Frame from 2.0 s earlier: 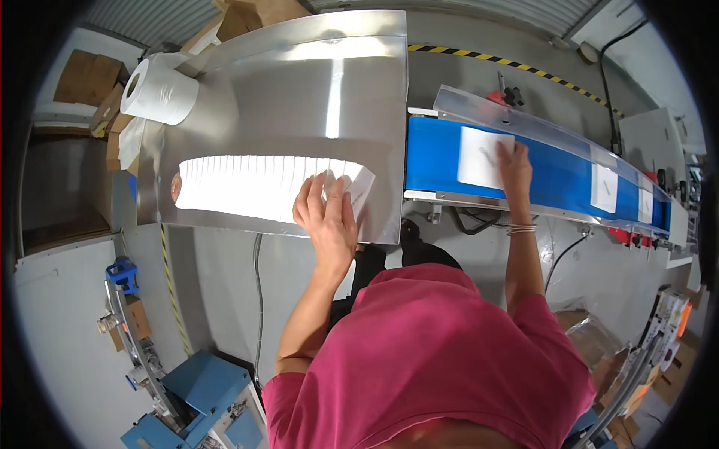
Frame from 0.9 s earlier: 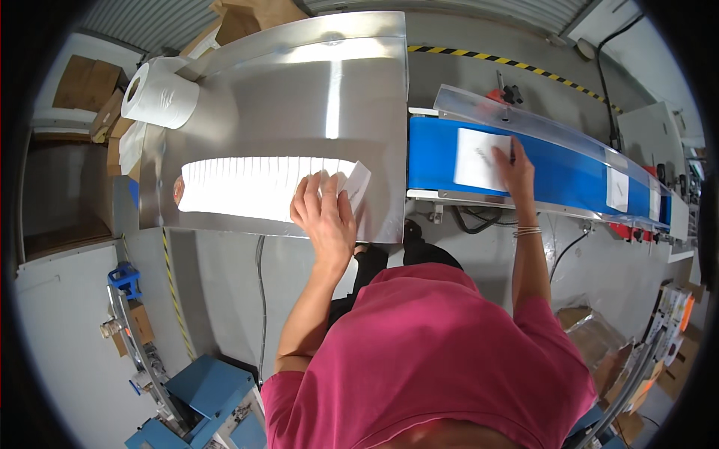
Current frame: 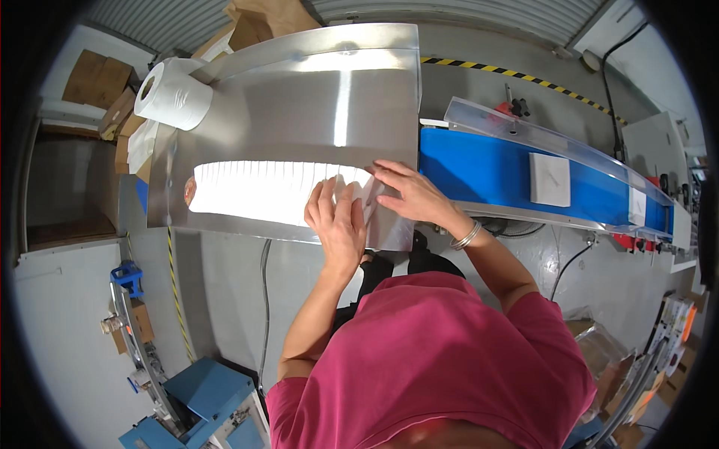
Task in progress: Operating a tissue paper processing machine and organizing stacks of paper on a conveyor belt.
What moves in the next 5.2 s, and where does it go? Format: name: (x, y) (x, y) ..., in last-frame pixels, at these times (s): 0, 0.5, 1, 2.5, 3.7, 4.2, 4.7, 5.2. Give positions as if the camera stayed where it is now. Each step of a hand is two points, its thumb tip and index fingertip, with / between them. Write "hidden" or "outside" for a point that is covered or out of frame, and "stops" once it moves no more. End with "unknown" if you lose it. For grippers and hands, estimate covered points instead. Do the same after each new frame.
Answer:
folded white tissue stack: (366, 193) (382, 195) (529, 173) (529, 173) hidden hidden hidden hidden
folded white tissue stack: hidden hidden hidden (472, 164) (631, 218) stops
folded white tissue stack: hidden hidden hidden hidden (336, 192) (405, 173) (526, 177) (526, 177)
folded white tissue stack: hidden hidden hidden hidden hidden (323, 192) (323, 192) (435, 164)
left hand: (356, 204)/(351, 185) (350, 203)/(341, 186) (344, 206)/(345, 190) (324, 199)/(321, 183) (317, 200)/(318, 185) (308, 194)/(301, 179) (310, 200)/(310, 184) (300, 194)/(297, 177)
right hand: (381, 197)/(373, 169) (395, 184)/(396, 171) (439, 172)/(442, 144) (493, 154)/(503, 152) (381, 186)/(376, 155) (422, 152)/(427, 149) (356, 188)/(349, 158) (457, 151)/(465, 155)

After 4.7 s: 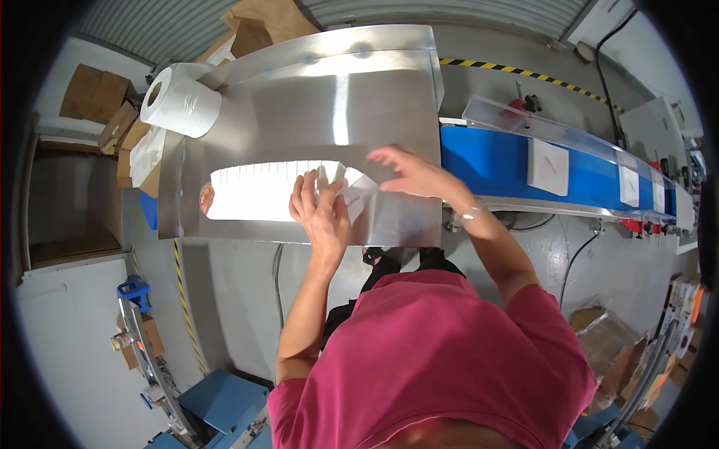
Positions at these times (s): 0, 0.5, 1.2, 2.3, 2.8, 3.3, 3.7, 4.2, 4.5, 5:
folded white tissue stack: (359, 193) (460, 160) (627, 185) (627, 185) (627, 185) (627, 185) hidden hidden hidden hidden
folded white tissue stack: hidden (345, 188) (351, 194) (612, 181) (612, 181) (612, 181) (612, 181) (612, 181) hidden hidden
folded white tissue stack: hidden hidden hidden (372, 180) (590, 182) stops
folded white tissue stack: hidden hidden hidden (324, 187) (324, 187) (316, 189) (313, 191) (419, 166) (633, 187) (633, 187)
left hand: (337, 200)/(338, 184) (327, 196)/(324, 178) (321, 195)/(316, 183) (304, 196)/(296, 179) (313, 194)/(304, 179) (316, 195)/(309, 179) (314, 201)/(315, 185) (301, 192)/(294, 177) (300, 195)/(298, 180) (304, 188)/(289, 171)
right hand: (382, 187)/(374, 158) (475, 148)/(481, 152) (368, 189)/(357, 168) (396, 161)/(403, 162) (383, 169)/(378, 144) (337, 182)/(327, 156) (334, 192)/(323, 174) (443, 150)/(449, 145) (472, 138)/(494, 121) (350, 172)/(351, 162)

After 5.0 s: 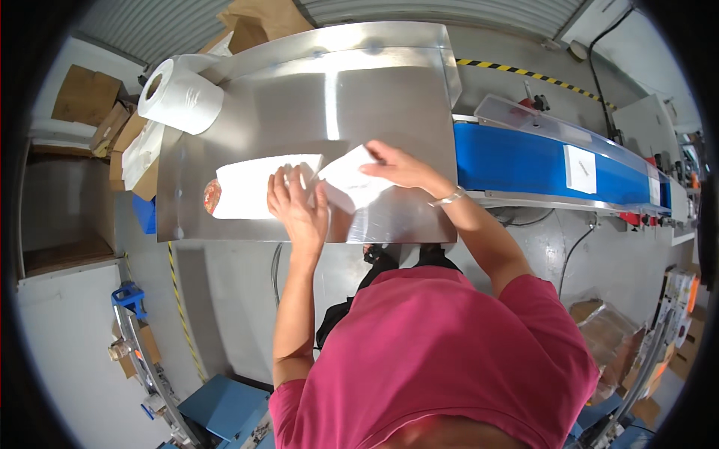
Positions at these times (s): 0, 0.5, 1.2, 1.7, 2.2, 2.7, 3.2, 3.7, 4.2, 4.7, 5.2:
folded white tissue stack: (356, 178) (615, 166) (615, 166) (615, 166) (615, 166) hidden hidden hidden hidden hidden hidden
folded white tissue stack: hidden (324, 185) (451, 157) (600, 173) (600, 173) (600, 173) (600, 173) hidden hidden hidden hidden
folded white tissue stack: hidden hidden (314, 169) (314, 169) (323, 183) (324, 188) (316, 188) (315, 190) (314, 190) (352, 177) (513, 151)
left hand: (316, 187)/(299, 169) (303, 193)/(303, 177) (292, 188)/(284, 172) (303, 187)/(285, 170) (309, 189)/(288, 172) (301, 189)/(287, 173) unknown
right hand: (361, 169)/(361, 160) (439, 147)/(445, 123) (469, 145)/(467, 141) (331, 163)/(315, 126) (326, 181)/(317, 153) (323, 171)/(322, 156) (324, 168)/(326, 159) (321, 171)/(314, 151) (317, 179)/(307, 161) (360, 160)/(364, 154) (431, 136)/(437, 114)

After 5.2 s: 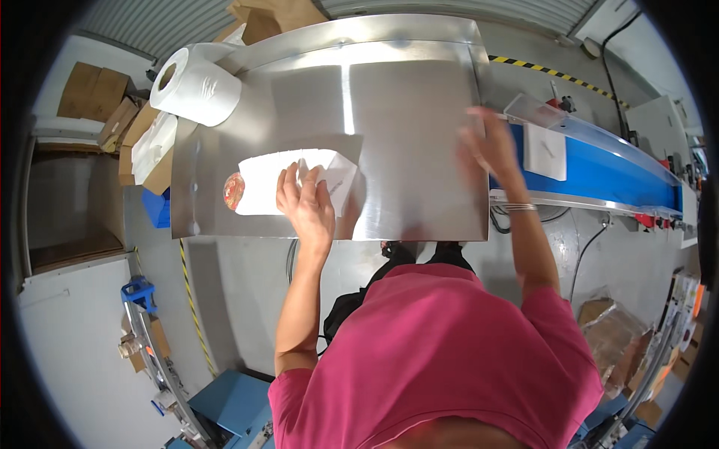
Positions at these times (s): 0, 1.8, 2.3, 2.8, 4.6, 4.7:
folded white tissue stack: hidden (493, 146) (572, 160) (572, 160) hidden hidden
folded white tissue stack: hidden (316, 179) (326, 178) (506, 145) hidden hidden
left hand: (319, 187)/(317, 169) (297, 183)/(293, 166) (310, 186)/(310, 173) (290, 183)/(285, 168) (280, 187)/(276, 172) (282, 187)/(278, 172)
right hand: (466, 133)/(472, 111) (506, 142)/(513, 134) (336, 175)/(323, 150) (514, 144)/(520, 138) (521, 134)/(544, 126) (509, 130)/(530, 117)

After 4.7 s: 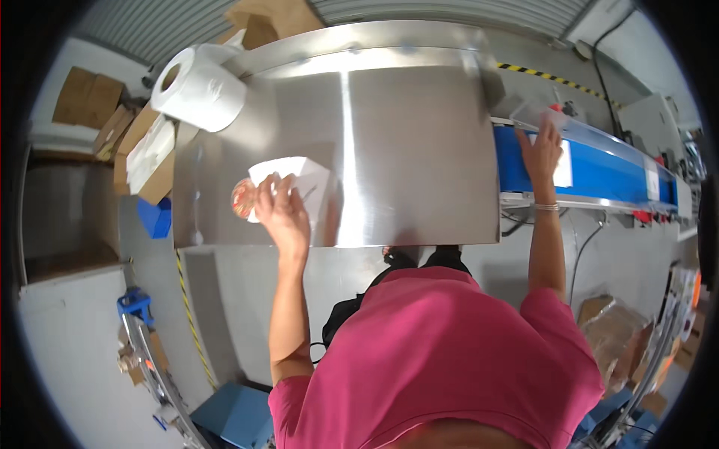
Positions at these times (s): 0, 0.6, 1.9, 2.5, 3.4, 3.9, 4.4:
row of folded white tissue stacks: (288, 189) (271, 188) (468, 180) (460, 171) (455, 165) hidden hidden
folded white tissue stack: (315, 191) (311, 185) (612, 167) (612, 167) (612, 167) hidden hidden
folded white tissue stack: hidden hidden (534, 179) (532, 178) (640, 182) stops
folded white tissue stack: hidden hidden hidden hidden (507, 179) (588, 162) (640, 179)
folded white tissue stack: hidden hidden hidden hidden hidden (559, 179) (628, 197)
left hand: (291, 195)/(287, 179) (300, 193)/(292, 184) (452, 197)/(457, 175) (450, 191)/(453, 174) (445, 188)/(449, 172) (424, 175)/(413, 155) (533, 173)/(534, 155)
right hand: (511, 133)/(531, 120) (322, 186)/(306, 165) (520, 167)/(523, 149) (496, 176)/(490, 163) (464, 179)/(454, 160) (582, 149)/(587, 146) (554, 180)/(544, 160)

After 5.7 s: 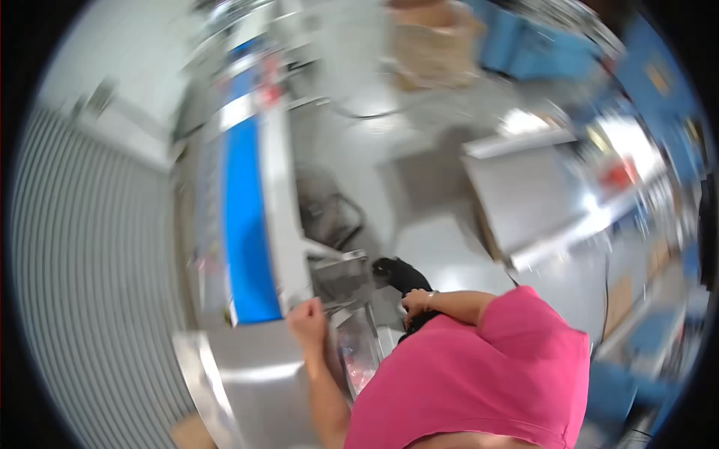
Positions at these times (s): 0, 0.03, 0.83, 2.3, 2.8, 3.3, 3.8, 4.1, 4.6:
left hand: (320, 301)/(319, 304) (314, 303)/(313, 307) (527, 200)/(524, 178) (561, 245)/(555, 244) (616, 265)/(609, 269) (628, 259)/(618, 260) (623, 281)/(615, 262) (626, 280)/(618, 262) (623, 296)/(618, 275)
right hand: (406, 319)/(408, 309) (411, 325)/(411, 314) (539, 306)/(538, 305) (600, 295)/(601, 291) (609, 304)/(607, 301) (618, 302)/(613, 299) (626, 287)/(624, 286) (628, 289)/(626, 289) (628, 302)/(628, 297)

